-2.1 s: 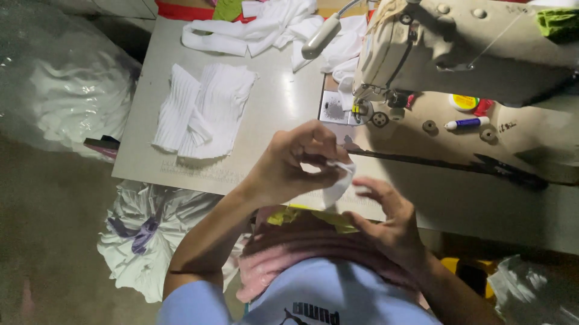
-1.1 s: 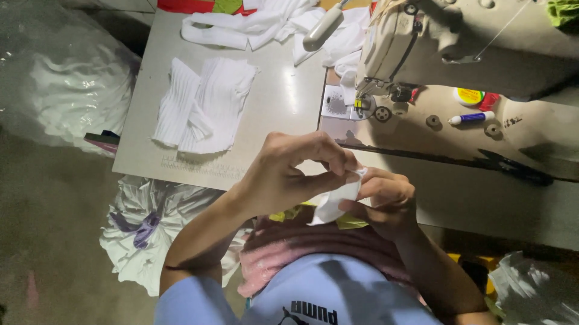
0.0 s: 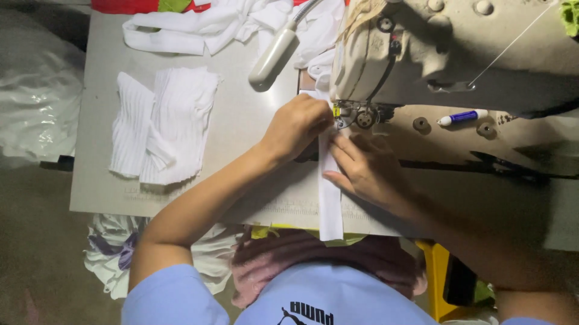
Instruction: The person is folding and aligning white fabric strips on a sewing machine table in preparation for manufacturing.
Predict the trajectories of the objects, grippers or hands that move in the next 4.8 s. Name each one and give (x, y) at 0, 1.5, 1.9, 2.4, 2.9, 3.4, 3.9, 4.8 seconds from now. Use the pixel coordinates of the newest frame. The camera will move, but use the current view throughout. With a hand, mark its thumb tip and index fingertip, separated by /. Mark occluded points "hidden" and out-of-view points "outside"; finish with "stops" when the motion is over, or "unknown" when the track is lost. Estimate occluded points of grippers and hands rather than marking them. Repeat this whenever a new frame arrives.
white ribbed fabric strip: (329, 181) (328, 174) (329, 173) (329, 169) (325, 163) (330, 157) (333, 166) (333, 165)
left hand: (329, 126)/(326, 126) (337, 138)/(338, 126) (330, 137)/(337, 125) (335, 139)/(333, 131) (323, 128)/(316, 132) (325, 208)/(326, 206) (316, 210)/(320, 209) (328, 223)/(335, 220)
right hand: (326, 174)/(334, 152) outside outside (535, 176)/(569, 162) (322, 192)/(328, 167) (355, 193)/(356, 186) (326, 238)/(321, 212) (343, 233)/(340, 222)

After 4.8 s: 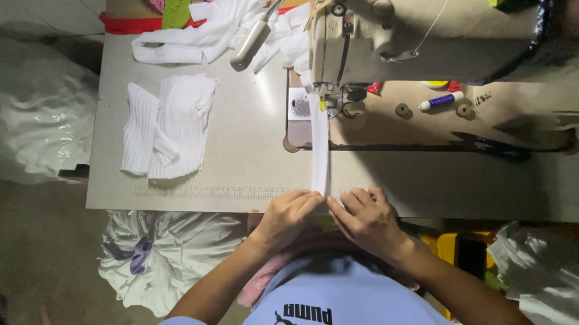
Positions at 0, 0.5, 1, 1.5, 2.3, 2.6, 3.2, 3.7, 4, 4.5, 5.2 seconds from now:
white ribbed fabric strip: (319, 149) (322, 151) (320, 147) (321, 148) (317, 143) (316, 122) (317, 113) (317, 112) (317, 115) (316, 104) (307, 83)
left hand: (319, 203)/(325, 199) (321, 206)/(323, 207) (315, 177)/(305, 179) (316, 152)/(307, 147) (319, 129)/(319, 112) (310, 96)/(311, 79) (314, 151)/(317, 149) (316, 148)/(316, 146) (316, 150)/(317, 147) (313, 142)/(315, 138) (308, 130)/(317, 114)
right hand: (333, 211)/(330, 201) (334, 213)/(331, 204) (323, 190)/(320, 174) (322, 185)/(324, 178) (316, 170)/(322, 140) (321, 142)/(322, 111) (329, 152)/(325, 142) (338, 164)/(336, 157) (339, 161)/(332, 150) (337, 158)/(321, 147) (339, 128)/(328, 118)

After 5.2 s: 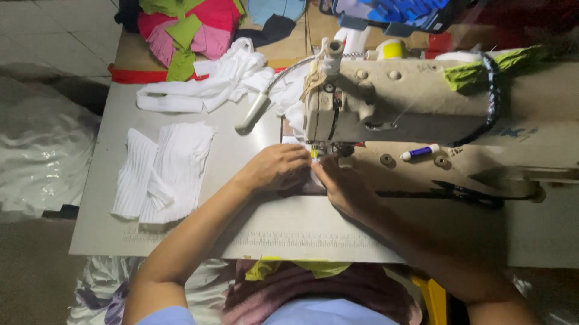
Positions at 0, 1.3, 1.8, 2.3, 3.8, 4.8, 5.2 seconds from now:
white ribbed fabric strip: hidden (145, 163) (148, 165) (290, 246) (345, 286) (325, 219) (320, 213)
left hand: (302, 176)/(310, 162) (139, 135)/(136, 141) (151, 152)/(146, 154) (285, 246)/(285, 223) (323, 269)/(333, 265) (276, 231)/(283, 229) (278, 222)/(280, 218)

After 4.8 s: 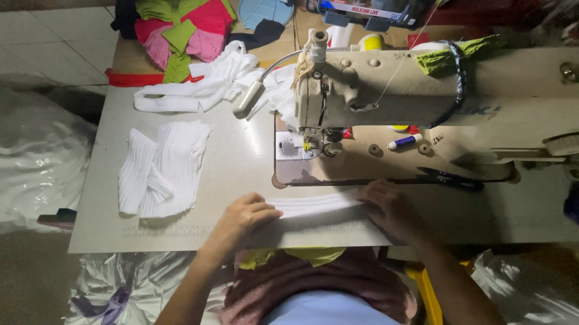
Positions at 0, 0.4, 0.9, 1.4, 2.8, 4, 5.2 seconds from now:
white ribbed fabric strip: (317, 206) (312, 201) (309, 203) (294, 210) (307, 228) (315, 216) (301, 209)
left hand: (271, 218)/(277, 216) (273, 212)/(274, 209) (270, 208)/(265, 209) (270, 227)/(269, 223) (313, 220)/(310, 207) (314, 199)/(318, 188) (298, 168)/(297, 161)
right hand: (364, 206)/(360, 201) (345, 262)/(353, 264) (337, 284)/(342, 286) (343, 285)/(345, 285) (303, 249)/(313, 238) (316, 226)/(320, 224) (301, 204)/(303, 178)

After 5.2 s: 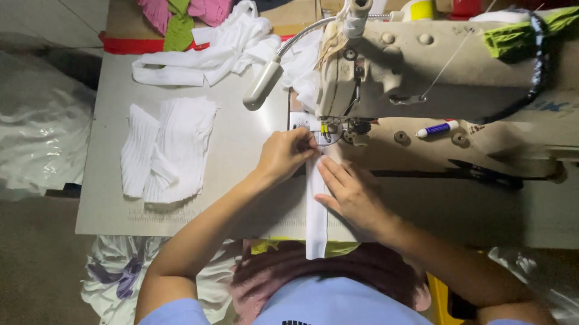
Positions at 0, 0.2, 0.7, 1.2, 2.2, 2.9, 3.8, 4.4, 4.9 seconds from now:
white ribbed fabric strip: (316, 200) (315, 198) (310, 183) (310, 185) (308, 181) (307, 181) (313, 182) (316, 172) (319, 175)
left hand: (314, 155)/(313, 147) (313, 153)/(316, 148) (315, 146)/(316, 142) (313, 140)/(307, 143) (316, 143)/(321, 138) (318, 142)/(322, 138) (315, 147)/(325, 133) (317, 226)/(319, 222) (317, 225)/(318, 224)
right hand: (315, 196)/(319, 167) (316, 195)/(317, 166) (312, 177)/(321, 144) (317, 178)/(319, 155) (318, 166)/(324, 147) (318, 168)/(324, 148) (543, 171)/(554, 156) (354, 216)/(351, 212) (324, 243)/(320, 230)

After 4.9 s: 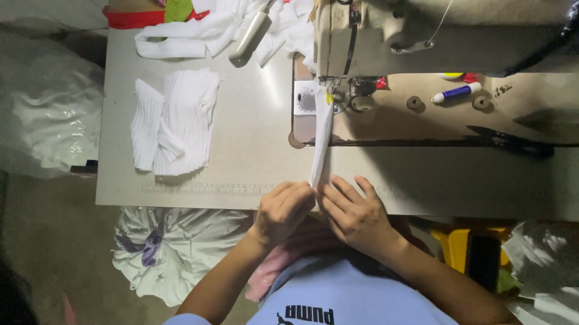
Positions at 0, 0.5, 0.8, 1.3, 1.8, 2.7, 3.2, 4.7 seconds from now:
left hand: (318, 194)/(318, 193) (311, 193)/(318, 192) (325, 197)/(325, 190) (313, 190)/(314, 178) (326, 194)/(320, 186) (326, 188)/(328, 196) (330, 190)/(334, 198) (326, 140)/(307, 143)
right hand: (327, 213)/(323, 201) (325, 214)/(323, 194) (333, 201)/(326, 182) (339, 194)/(326, 184) (333, 180)/(344, 164) (334, 183)/(339, 188) (330, 191)/(334, 189) (317, 191)/(315, 186)

